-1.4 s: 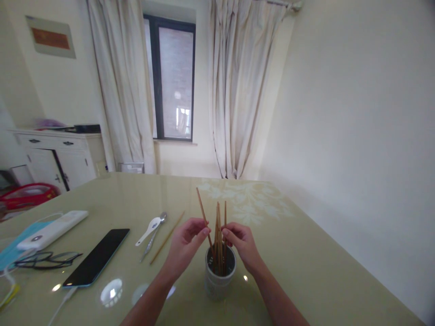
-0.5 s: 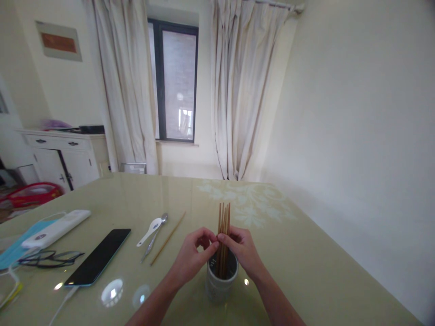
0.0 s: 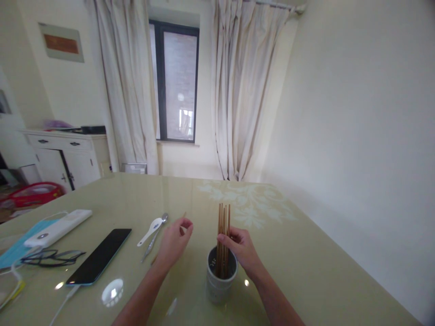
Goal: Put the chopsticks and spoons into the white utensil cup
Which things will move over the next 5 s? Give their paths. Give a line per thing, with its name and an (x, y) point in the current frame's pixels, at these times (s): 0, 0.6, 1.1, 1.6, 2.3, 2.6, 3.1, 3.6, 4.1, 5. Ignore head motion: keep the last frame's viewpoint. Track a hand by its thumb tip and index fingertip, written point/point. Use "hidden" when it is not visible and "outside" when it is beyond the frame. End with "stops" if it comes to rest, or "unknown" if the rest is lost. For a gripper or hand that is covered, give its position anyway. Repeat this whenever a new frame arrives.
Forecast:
light wooden chopstick: (182, 218) (189, 222) (225, 231) (263, 215) (233, 236) (231, 239) hidden hidden hidden hidden
metal spoon: (154, 239) (154, 239) (154, 239) (154, 239) (154, 239) (161, 219) (187, 217) (212, 242) (220, 241) (217, 243)
white ceramic soup spoon: (151, 232) (151, 232) (151, 232) (151, 232) (151, 232) (151, 232) (151, 232) (151, 232) (151, 232) (158, 221)
left hand: (191, 226)/(192, 228) (187, 224)/(189, 229) (216, 239)/(220, 237) (170, 226)/(175, 226) (154, 231)/(159, 230) (161, 228)/(167, 226) (198, 221)/(191, 204) (211, 231)/(214, 226) (221, 241)/(218, 241) (158, 226)/(159, 230)
right hand: (218, 234)/(221, 244) (229, 227)/(222, 243) (221, 229)/(219, 232) (267, 211)/(264, 209) (233, 227)/(234, 230) (231, 229)/(232, 233) (228, 229)/(229, 236) (226, 231)/(227, 237) (224, 232)/(227, 238) (228, 231)/(226, 243)

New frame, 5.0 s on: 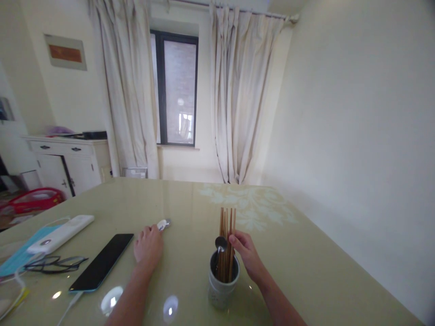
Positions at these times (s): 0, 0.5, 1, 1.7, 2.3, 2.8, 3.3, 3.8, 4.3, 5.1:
long thin metal spoon: (167, 223) (167, 223) (166, 225) (186, 219) (202, 230) (219, 239) (229, 244) (241, 239) (248, 238) (230, 240)
white ceramic soup spoon: (160, 226) (208, 228) (268, 218) (229, 258) (227, 264) (227, 265) (231, 266) stops
left hand: (159, 232)/(160, 235) (205, 230)/(209, 223) (171, 227)/(170, 225) (185, 220)/(185, 221) (199, 228)/(200, 228) (217, 243)/(217, 244) (229, 256)/(228, 258) (222, 245)/(220, 245) (222, 243)/(224, 244) (221, 244)/(220, 240)
right hand: (230, 235)/(228, 247) (228, 229)/(221, 230) (275, 213)/(271, 217) (229, 245)/(231, 248) (226, 252)/(231, 255) (225, 255)/(226, 257) (229, 256)/(228, 250) (244, 229)/(241, 232) (251, 224)/(251, 229) (229, 239)/(231, 240)

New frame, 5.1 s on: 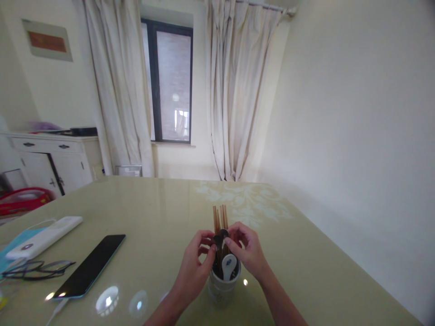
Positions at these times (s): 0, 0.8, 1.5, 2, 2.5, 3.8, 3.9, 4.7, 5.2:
white utensil cup: (224, 281) (221, 274) (256, 226) (259, 225) (259, 226) (259, 226) (259, 226) (259, 226) (248, 229)
bunch of wooden chopsticks: (221, 229) (229, 232) (263, 200) (265, 199) (264, 200) (264, 200) (264, 200) (264, 200) (253, 201)
metal spoon: (217, 244) (216, 241) (254, 206) (257, 205) (257, 206) (257, 206) (257, 206) (257, 206) (246, 208)
long thin metal spoon: (224, 241) (223, 238) (259, 204) (262, 204) (261, 204) (261, 204) (261, 204) (261, 204) (251, 206)
white ceramic soup spoon: (228, 266) (228, 263) (263, 217) (265, 216) (266, 216) (266, 216) (266, 216) (266, 216) (255, 219)
right hand: (225, 237)/(227, 238) (233, 294)/(214, 244) (253, 223)/(259, 211) (257, 222)/(267, 209) (259, 217)/(271, 206) (197, 273)/(193, 254) (198, 273)/(193, 255) (255, 215)/(274, 211) (244, 221)/(254, 215)

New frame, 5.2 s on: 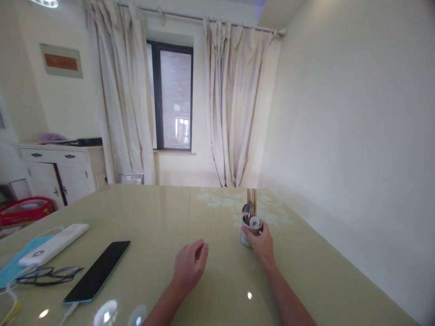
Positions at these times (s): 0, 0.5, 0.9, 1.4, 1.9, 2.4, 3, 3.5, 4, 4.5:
white utensil cup: (249, 234) (216, 251) (217, 259) (219, 267) stops
bunch of wooden chopsticks: (252, 206) (216, 217) (218, 222) (219, 228) (218, 225) (220, 225) (221, 220) (193, 174) (167, 248) (169, 249)
metal spoon: (246, 213) (209, 228) (210, 234) stops
long thin metal spoon: (250, 211) (214, 224) (216, 229) stops
white ceramic soup spoon: (255, 224) (220, 240) (221, 247) stops
left hand: (208, 244)/(202, 258) (205, 234)/(208, 238) (210, 239)/(211, 243) (212, 248)/(215, 241) (214, 207)/(223, 213) (225, 206)/(223, 219) (224, 190)/(220, 203) (179, 139)/(182, 152) (182, 210)/(178, 215) (181, 223)/(174, 226)
right hand: (244, 226)/(254, 220) (209, 253)/(220, 229) (214, 252)/(216, 234) (232, 240)/(227, 230) (224, 246)/(219, 230) (212, 250)/(215, 236) (215, 247)/(214, 243) (217, 246)/(214, 243) stops

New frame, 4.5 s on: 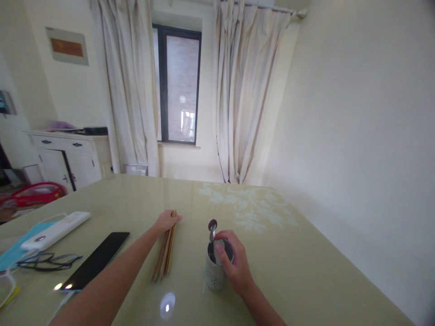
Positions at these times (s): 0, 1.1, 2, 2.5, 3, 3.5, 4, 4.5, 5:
metal spoon: (211, 232) (211, 232) (219, 234) (212, 237) (151, 243) (154, 251) stops
long thin metal spoon: (214, 230) (214, 230) (214, 230) (214, 230) (214, 230) (214, 230) (177, 204) (146, 248) (147, 249)
left hand: (181, 217)/(175, 219) (175, 278)/(178, 242) (220, 232)/(214, 219) (196, 215)/(196, 214) (164, 223)/(155, 226) (200, 220)/(201, 220) (174, 191)/(174, 194) (165, 224)/(155, 230) (167, 222)/(157, 228)
right hand: (219, 245)/(215, 242) (222, 251)/(218, 232) (211, 268)/(214, 235) (209, 268)/(212, 234) (210, 266)/(212, 234) (210, 267)/(213, 240) (210, 268)/(212, 242) (211, 264)/(213, 241) (211, 263)/(213, 237)

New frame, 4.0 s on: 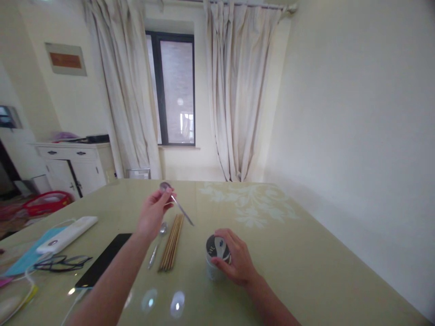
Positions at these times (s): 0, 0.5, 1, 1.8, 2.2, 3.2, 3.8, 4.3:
white utensil cup: (217, 259) (217, 259) (217, 259) (217, 259) (217, 259) (217, 259) (218, 257) (187, 237)
long thin metal spoon: (177, 203) (152, 246) (153, 248) (149, 255) stops
white ceramic soup spoon: (220, 245) (220, 245) (220, 245) (218, 236) (153, 225) (154, 235) (150, 237) (150, 237)
left hand: (174, 191)/(175, 195) (168, 224)/(159, 230) (171, 223)/(161, 228) (214, 220)/(213, 224) (163, 208)/(158, 212) (167, 224)/(162, 224) (223, 234)/(225, 230) (188, 219)/(191, 218)
right hand: (212, 262)/(213, 238) (213, 259)/(214, 238) (213, 258)/(215, 234) (212, 259)/(222, 220) (212, 258)/(221, 222) (221, 265)/(221, 223) (236, 236)/(223, 229) (226, 235)/(219, 234)

